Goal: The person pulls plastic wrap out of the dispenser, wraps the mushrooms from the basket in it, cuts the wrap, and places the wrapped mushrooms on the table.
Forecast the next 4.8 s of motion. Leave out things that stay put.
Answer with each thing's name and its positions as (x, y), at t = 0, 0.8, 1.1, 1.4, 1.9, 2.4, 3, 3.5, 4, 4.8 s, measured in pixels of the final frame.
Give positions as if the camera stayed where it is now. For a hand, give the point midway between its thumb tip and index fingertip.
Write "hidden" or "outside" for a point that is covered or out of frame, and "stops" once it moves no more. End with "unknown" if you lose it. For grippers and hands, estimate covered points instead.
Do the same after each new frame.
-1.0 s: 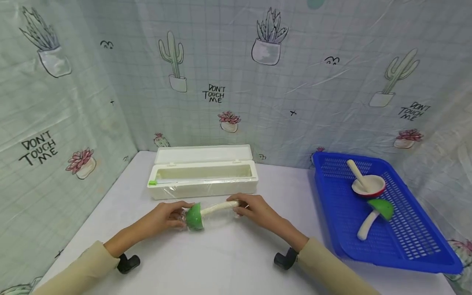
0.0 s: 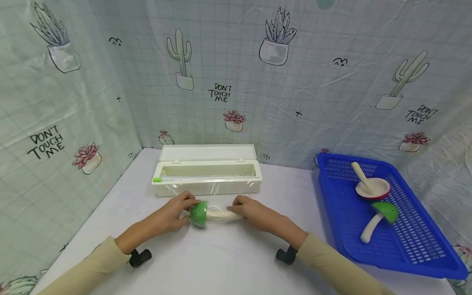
clear plastic wrap sheet: (215, 208) (218, 204) (220, 203) (217, 202) (224, 205) (214, 205) (210, 194) stops
left hand: (194, 210) (198, 213) (197, 215) (191, 215) (200, 205) (173, 186) (163, 178) (167, 174) (166, 173) (167, 168)

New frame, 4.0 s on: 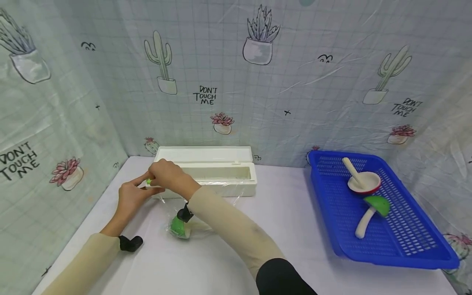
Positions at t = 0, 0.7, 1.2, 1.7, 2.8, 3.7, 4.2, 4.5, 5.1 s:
green-capped toy mushroom: (186, 228) (186, 228) (186, 228) (175, 223) (188, 214) (202, 221) (203, 211) (203, 207) (203, 202)
white plastic wrap dispenser: (202, 174) (201, 174) (207, 168) stops
clear plastic wrap sheet: (177, 213) (177, 213) (177, 213) (209, 211) (199, 208) (209, 217) (210, 211) (206, 207) (208, 204)
left hand: (154, 181) (155, 176) (163, 170) (166, 182) (178, 227) (186, 222) (197, 202) (198, 197) (189, 204)
right hand: (150, 186) (206, 181) (253, 174) (172, 222) (187, 210) (223, 184) (213, 196) (205, 214) (216, 208)

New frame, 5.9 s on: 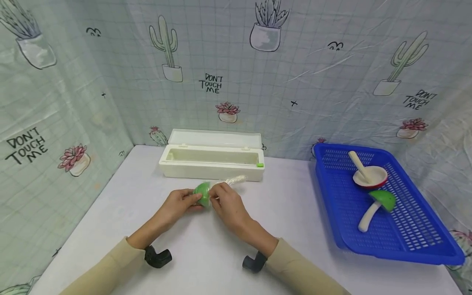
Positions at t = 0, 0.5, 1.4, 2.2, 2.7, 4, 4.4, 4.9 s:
green-capped toy mushroom: (209, 191) (209, 191) (212, 197) (217, 196) (215, 196) (222, 196) stops
clear plastic wrap sheet: (211, 190) (208, 192) (212, 197) (219, 196) (215, 196) (219, 197) (217, 197) (222, 196)
left hand: (198, 194) (200, 193) (200, 198) (208, 195) (207, 195) (210, 197) (208, 195) (211, 198)
right hand: (208, 200) (212, 193) (208, 198) (229, 197) (220, 199) stops

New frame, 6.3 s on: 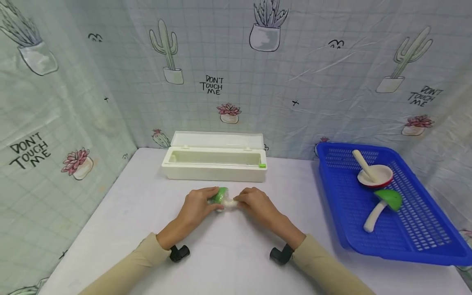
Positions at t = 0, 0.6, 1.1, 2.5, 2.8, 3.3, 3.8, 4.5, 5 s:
green-capped toy mushroom: (226, 200) (232, 196) (251, 183) (291, 149) (293, 155) (292, 162) stops
clear plastic wrap sheet: (226, 200) (232, 197) (251, 183) (291, 149) (293, 155) (292, 162) stops
left hand: (220, 199) (224, 193) (244, 180) (286, 139) (288, 146) (286, 155) (281, 146) (213, 160) (186, 167)
right hand: (234, 205) (243, 204) (259, 194) (294, 160) (294, 165) (296, 174) (292, 167) (248, 164) (247, 166)

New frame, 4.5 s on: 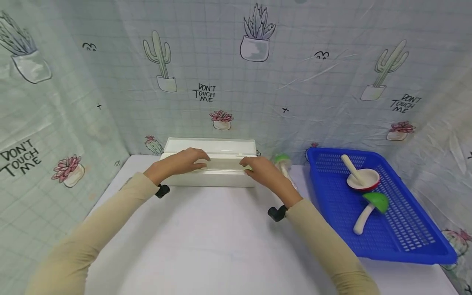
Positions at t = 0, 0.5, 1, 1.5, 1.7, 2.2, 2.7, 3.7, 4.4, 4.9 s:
left hand: (206, 165) (179, 173) (179, 171) (178, 170) (177, 161) (185, 164) (189, 162) (179, 157) (176, 154) (174, 153)
right hand: (241, 168) (240, 171) (239, 170) (242, 161) (239, 156) (237, 156) (235, 157) (237, 154) stops

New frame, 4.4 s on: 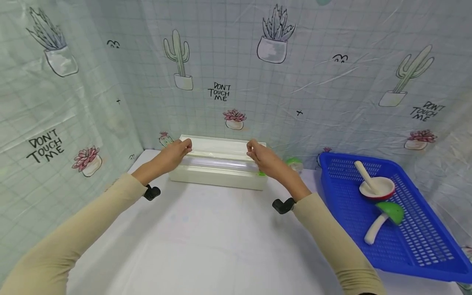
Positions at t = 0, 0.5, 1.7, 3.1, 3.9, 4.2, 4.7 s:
left hand: (189, 151) (187, 150) (180, 153) (179, 152) stops
right hand: (247, 153) (249, 150) (254, 146) (257, 143) (259, 138) stops

